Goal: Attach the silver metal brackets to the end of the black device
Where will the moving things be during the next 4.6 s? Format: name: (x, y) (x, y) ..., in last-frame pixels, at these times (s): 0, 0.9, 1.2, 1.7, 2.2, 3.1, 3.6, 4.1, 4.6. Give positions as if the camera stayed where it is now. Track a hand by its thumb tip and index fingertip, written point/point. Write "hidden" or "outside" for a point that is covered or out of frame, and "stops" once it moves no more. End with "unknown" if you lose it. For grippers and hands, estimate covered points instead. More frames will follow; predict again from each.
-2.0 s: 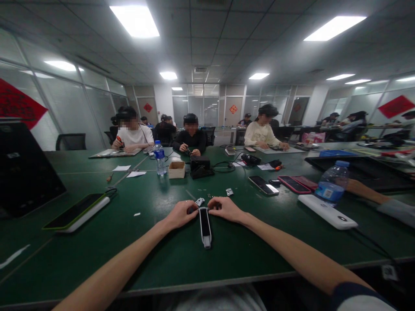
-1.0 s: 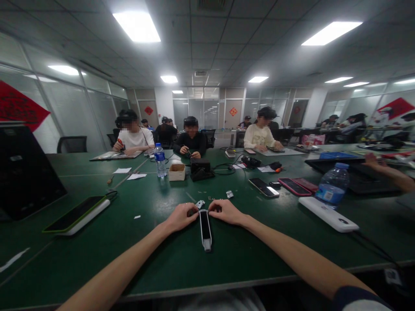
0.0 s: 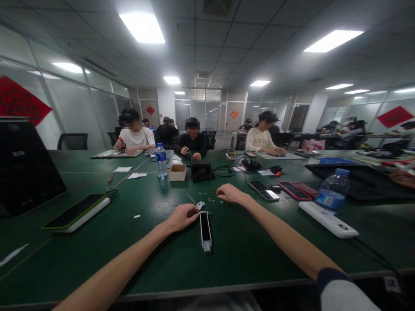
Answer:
right hand: (219, 197)/(217, 197) (219, 205)/(218, 205) (213, 217)/(211, 213) (212, 215)/(211, 213) (209, 215)/(208, 213) (209, 214)/(209, 214) (222, 199)/(220, 198) (224, 201)/(221, 202) (223, 203)/(225, 204)

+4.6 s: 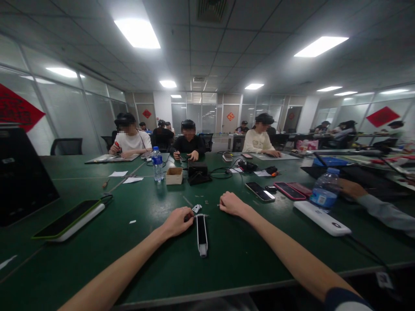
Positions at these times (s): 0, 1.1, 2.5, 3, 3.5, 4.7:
right hand: (220, 205)/(222, 207) (207, 210)/(206, 213) (212, 218)/(212, 218) stops

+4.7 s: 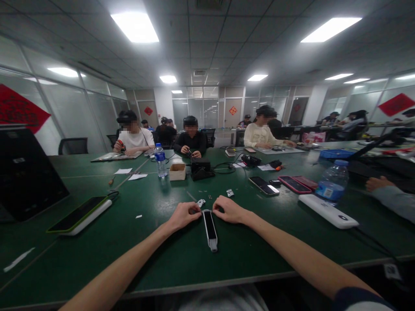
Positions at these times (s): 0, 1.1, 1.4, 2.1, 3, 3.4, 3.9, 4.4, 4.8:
right hand: (214, 212)/(214, 213) (216, 207)/(216, 208) (223, 193)/(221, 193) (212, 198)/(210, 197) (210, 208)/(209, 207) (207, 211)/(206, 208) (215, 207)/(214, 207) (216, 213)/(215, 213) (215, 214)/(215, 214)

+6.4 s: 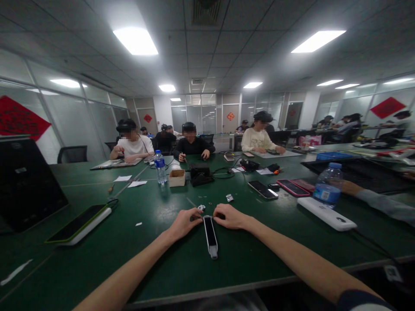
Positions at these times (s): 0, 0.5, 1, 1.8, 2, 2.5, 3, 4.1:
silver metal bracket: (202, 208) (201, 209) (193, 217) (194, 217) stops
silver metal bracket: (230, 198) (230, 198) (230, 198) (230, 198) (229, 198) (229, 197) (216, 212) (215, 218)
left hand: (202, 222)/(204, 214) (198, 216)/(203, 210) (196, 222)/(198, 218) stops
right hand: (215, 220)/(215, 221) (214, 219)/(215, 221) (213, 219)/(215, 220) (212, 218)/(213, 219) (220, 204)/(221, 203) (229, 200)/(231, 197) (217, 217)/(214, 213) (212, 219)/(209, 220)

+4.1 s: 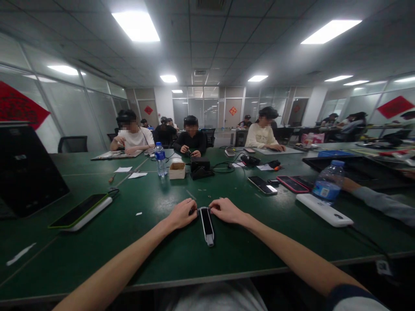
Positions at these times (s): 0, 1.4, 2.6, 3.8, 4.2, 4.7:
left hand: (196, 211)/(196, 211) (197, 215)/(197, 210) (196, 210)/(196, 211) (189, 204)/(190, 205) (176, 193)/(176, 195) (168, 187)/(169, 189)
right hand: (211, 210)/(208, 211) (222, 198)/(221, 200) (211, 208)/(211, 207) (220, 194)/(218, 193) (219, 199)/(219, 199) (211, 195)/(210, 195)

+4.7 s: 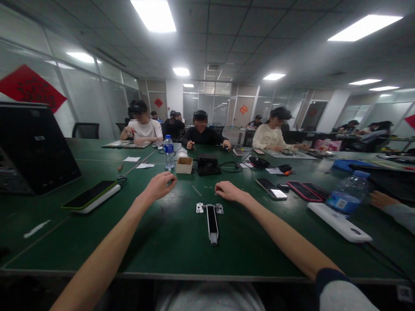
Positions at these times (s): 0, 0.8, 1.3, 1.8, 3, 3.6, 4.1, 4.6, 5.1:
black and silver stand arm: (212, 223) (212, 223) (212, 221) (212, 233) (212, 224) stops
left hand: (175, 181)/(176, 183) (176, 185)/(177, 184) (203, 214)/(205, 208) (204, 219)/(207, 213) (202, 212)/(201, 213) (202, 206)/(201, 208) (203, 201)/(203, 201) (202, 204)/(202, 200) (200, 209)/(201, 207)
right hand: (217, 193)/(216, 193) (219, 193)/(219, 193) (219, 211)/(219, 210) (222, 221)/(221, 222) (240, 190)/(240, 191) (209, 200)/(209, 200) (204, 199)/(204, 200) (209, 204)/(210, 202) (216, 208)/(214, 207)

